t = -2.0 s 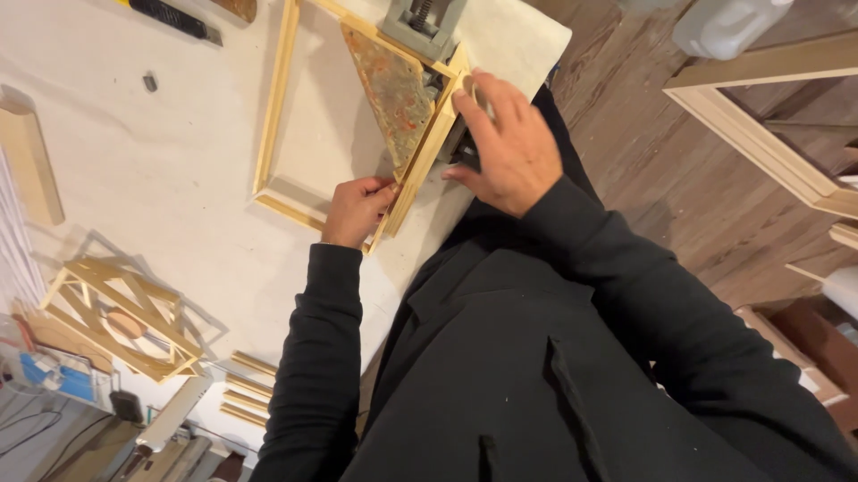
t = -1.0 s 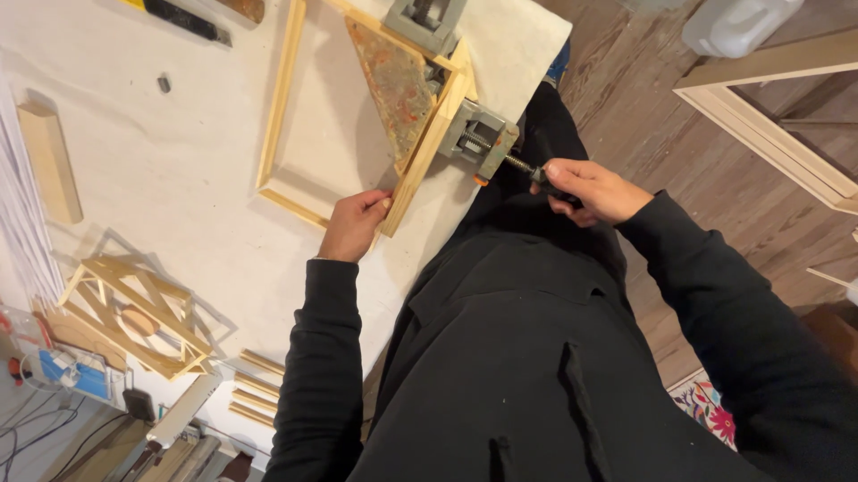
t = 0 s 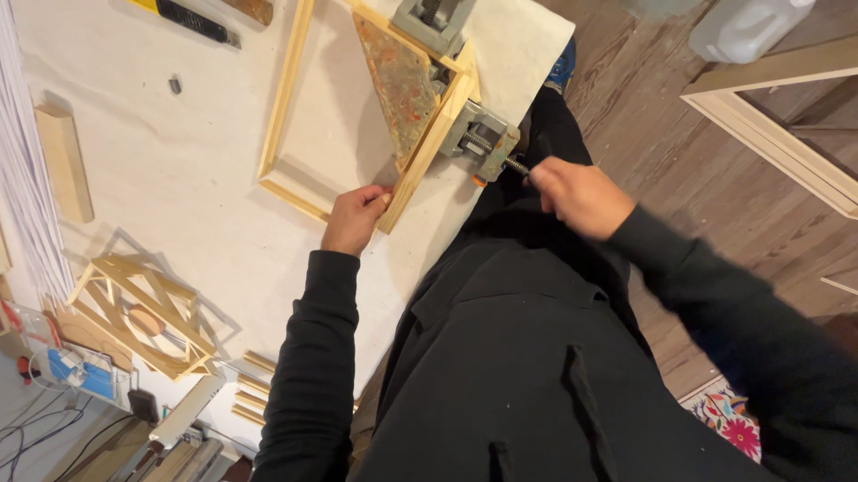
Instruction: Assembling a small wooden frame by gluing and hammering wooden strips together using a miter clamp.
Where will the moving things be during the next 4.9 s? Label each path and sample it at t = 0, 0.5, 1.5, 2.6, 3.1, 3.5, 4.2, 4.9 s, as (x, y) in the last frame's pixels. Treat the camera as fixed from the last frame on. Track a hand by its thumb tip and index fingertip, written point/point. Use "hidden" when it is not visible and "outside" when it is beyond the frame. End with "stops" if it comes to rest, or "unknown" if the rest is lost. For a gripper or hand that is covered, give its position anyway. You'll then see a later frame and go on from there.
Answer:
small rectangular wooden frame: (359, 107) (356, 98) (361, 101) (333, 124) (373, 70) (381, 82) (327, 157) (268, 178)
metal miter clamp with triangular plate: (416, 88) (413, 80) (414, 89) (398, 123) (458, 119) (457, 122) (393, 182) (301, 176)
wooden strip with mitered end: (426, 151) (426, 151) (423, 165) (396, 201) (427, 162) (429, 166) (383, 229) (325, 232)
left hand: (387, 195)/(392, 197) (387, 193)/(392, 198) (390, 199)/(395, 199) (512, 238)/(506, 224) (500, 237)/(492, 236) (489, 257)/(480, 247) (473, 257)/(466, 251) (446, 231)/(426, 238)
right hand: (534, 172)/(539, 191) (515, 190)/(539, 183) (471, 61)/(479, 32) outside (594, 45)/outside (606, 46)/(619, 1) (504, 88)/(483, 65) (346, 46)/(317, 35)

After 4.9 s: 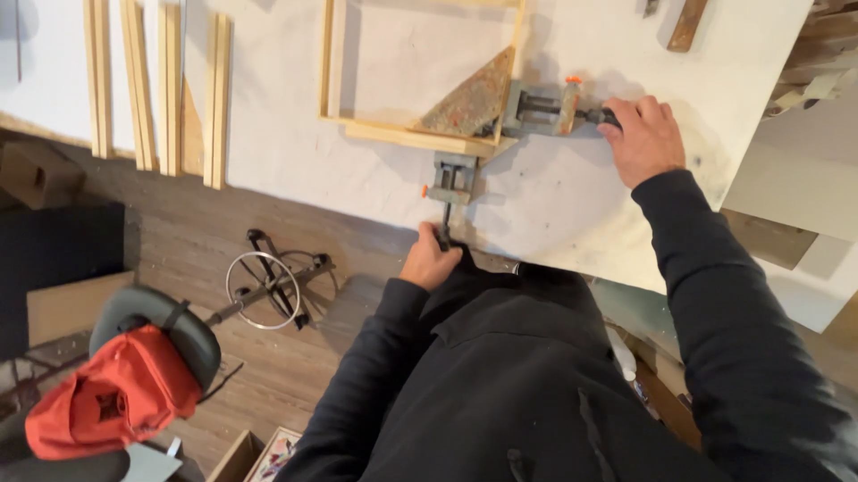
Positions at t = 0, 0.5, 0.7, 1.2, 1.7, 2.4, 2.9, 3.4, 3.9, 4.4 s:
small dark stack of metal V-nails: (650, 7) hidden hidden hidden (529, 239) (401, 206) (367, 187) (362, 188) (362, 195) (364, 199)
left hand: (453, 246)/(432, 230) (435, 244)/(429, 222) (429, 240)/(426, 230) (436, 250)/(432, 237) (439, 249)/(430, 237) (385, 206)/(393, 191) (345, 188)/(348, 180) (347, 189)/(351, 177) (354, 198)/(353, 188) (357, 200)/(356, 193)
right hand: (603, 131)/(609, 109) (610, 101)/(621, 81) (621, 15)/outside (589, 21)/(597, 16) (529, 242)/(536, 238) (414, 217)/(416, 208) (375, 193)/(378, 188) (368, 190)/(376, 182) (368, 195)/(384, 195) (368, 200)/(380, 197)

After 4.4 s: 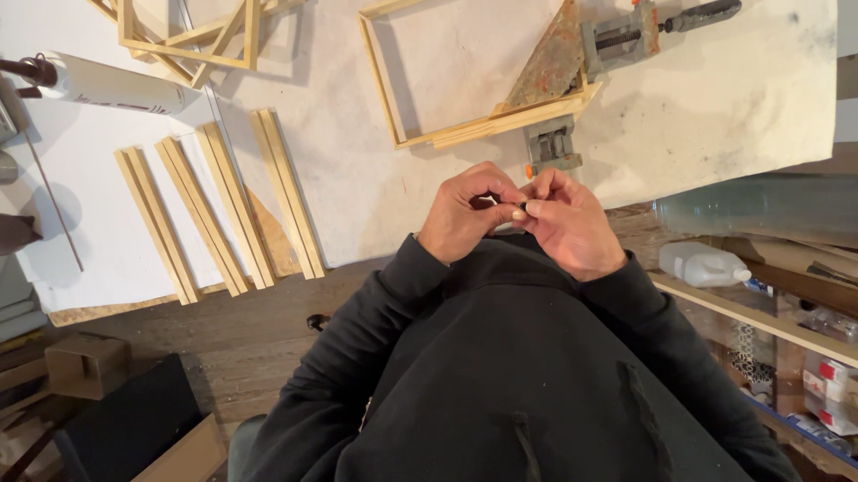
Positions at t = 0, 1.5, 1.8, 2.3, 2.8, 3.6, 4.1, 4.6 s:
small dark stack of metal V-nails: (523, 206) (532, 217) (517, 216) (511, 226) (455, 219) (336, 139) stops
left hand: (519, 211)/(519, 203) (493, 194)/(497, 196) (506, 215)/(518, 209) (502, 231)/(506, 218) (393, 194)/(387, 199) (335, 179)/(333, 183) (515, 230)/(506, 235) (587, 214)/(582, 211)
right hand: (535, 204)/(544, 196) (535, 220)/(555, 217) (531, 221)/(546, 217) (520, 226)/(537, 219) (448, 222)/(447, 216) (579, 191)/(576, 196) outside unknown

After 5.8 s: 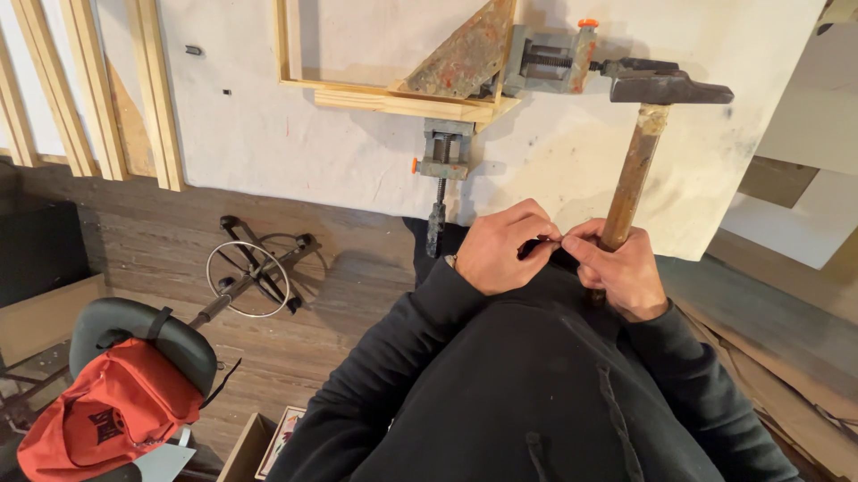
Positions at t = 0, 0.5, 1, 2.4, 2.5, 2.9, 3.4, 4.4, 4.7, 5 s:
hammer with wooden handle: (637, 167) (628, 165) (621, 173) (560, 166) (552, 167) (535, 161) (550, 162) (533, 162) (544, 153) (559, 155)
left hand: (552, 246)/(554, 237) (484, 132)/(481, 138) (486, 103)/(486, 108) (483, 104)/(482, 109) (483, 104)/(481, 109) (481, 105)/(480, 107) (482, 105)/(480, 110) (484, 61)/(462, 23) stops
right hand: (571, 241)/(570, 242) (571, 229)/(563, 234) (570, 228)/(565, 241) (557, 219)/(571, 209) (552, 217)/(569, 202) (542, 212)/(558, 192) (542, 213)/(561, 191) (554, 234)/(566, 194) (553, 227)/(566, 190) (561, 232)/(577, 199)

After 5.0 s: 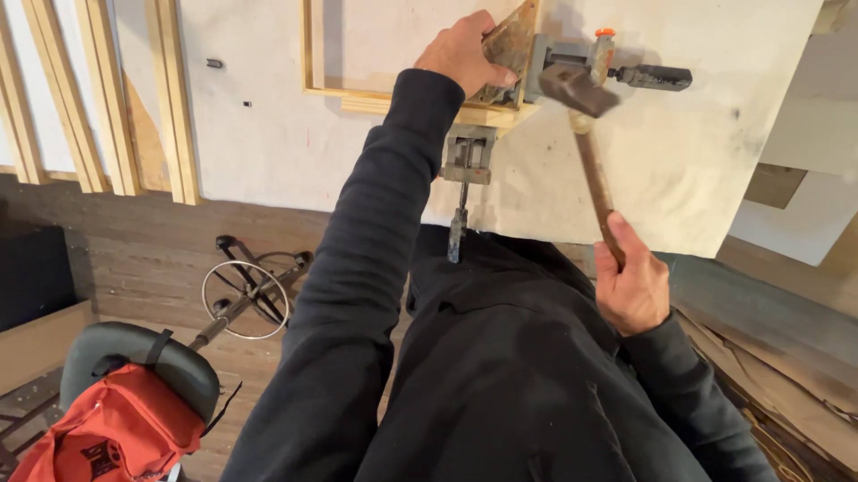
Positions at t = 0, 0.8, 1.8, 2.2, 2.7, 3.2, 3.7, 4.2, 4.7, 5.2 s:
hammer with wooden handle: (594, 171) (571, 169) (555, 180) (555, 176) (659, 173) (765, 142) (790, 155) (747, 136) (599, 70) outside
left hand: (510, 80)/(490, 41) (510, 79)/(490, 43) (510, 81)/(490, 45) (511, 81)/(492, 47) (508, 85)/(494, 40) (495, 136)/(511, 114) (501, 156)/(489, 161) (477, 232)/(466, 237) (147, 91)/(96, 66) outside
right hand: (596, 247)/(614, 214) (588, 243)/(601, 211) (586, 245)/(602, 213) (583, 242)/(597, 212) (639, 237)/(665, 214) (697, 199)/(728, 167) (684, 201)/(712, 168) (677, 197)/(706, 166) (669, 203)/(689, 174) (654, 271)/(683, 251)

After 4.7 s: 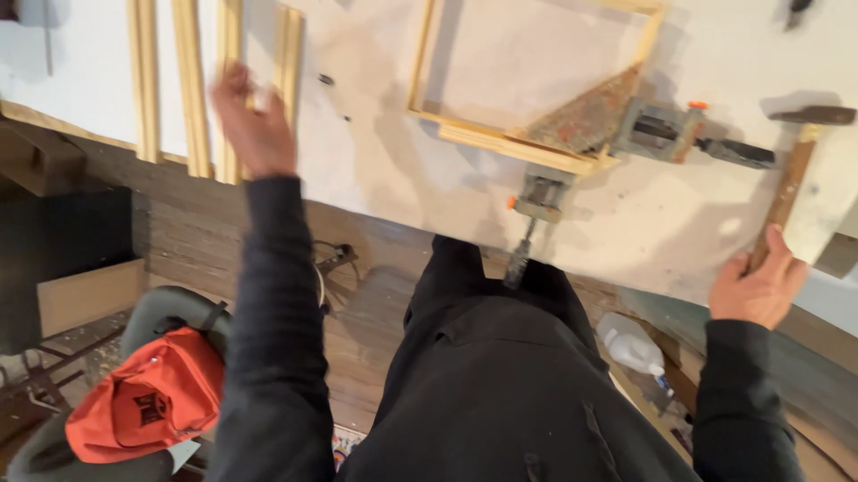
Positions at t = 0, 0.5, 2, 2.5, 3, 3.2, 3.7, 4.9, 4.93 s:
hammer with wooden handle: (791, 185) (717, 56) (717, 56) (717, 56) hidden hidden hidden hidden hidden
white glue bottle with brown nozzle: hidden outside outside (770, 153) (767, 119) (765, 121) (753, 118) outside outside
left hand: (278, 91)/(245, 67) outside (413, 190)/(405, 188) (419, 192)/(404, 198) (421, 187)/(411, 196) (420, 188)/(411, 193) (418, 183)/(410, 191) outside outside
right hand: (744, 265)/(771, 240) (719, 329)/(755, 315) outside (715, 148)/(793, 116) (729, 117)/(765, 96) (725, 116)/(762, 96) (708, 121)/(755, 100) (486, 212)/(469, 217) (496, 215)/(480, 219)

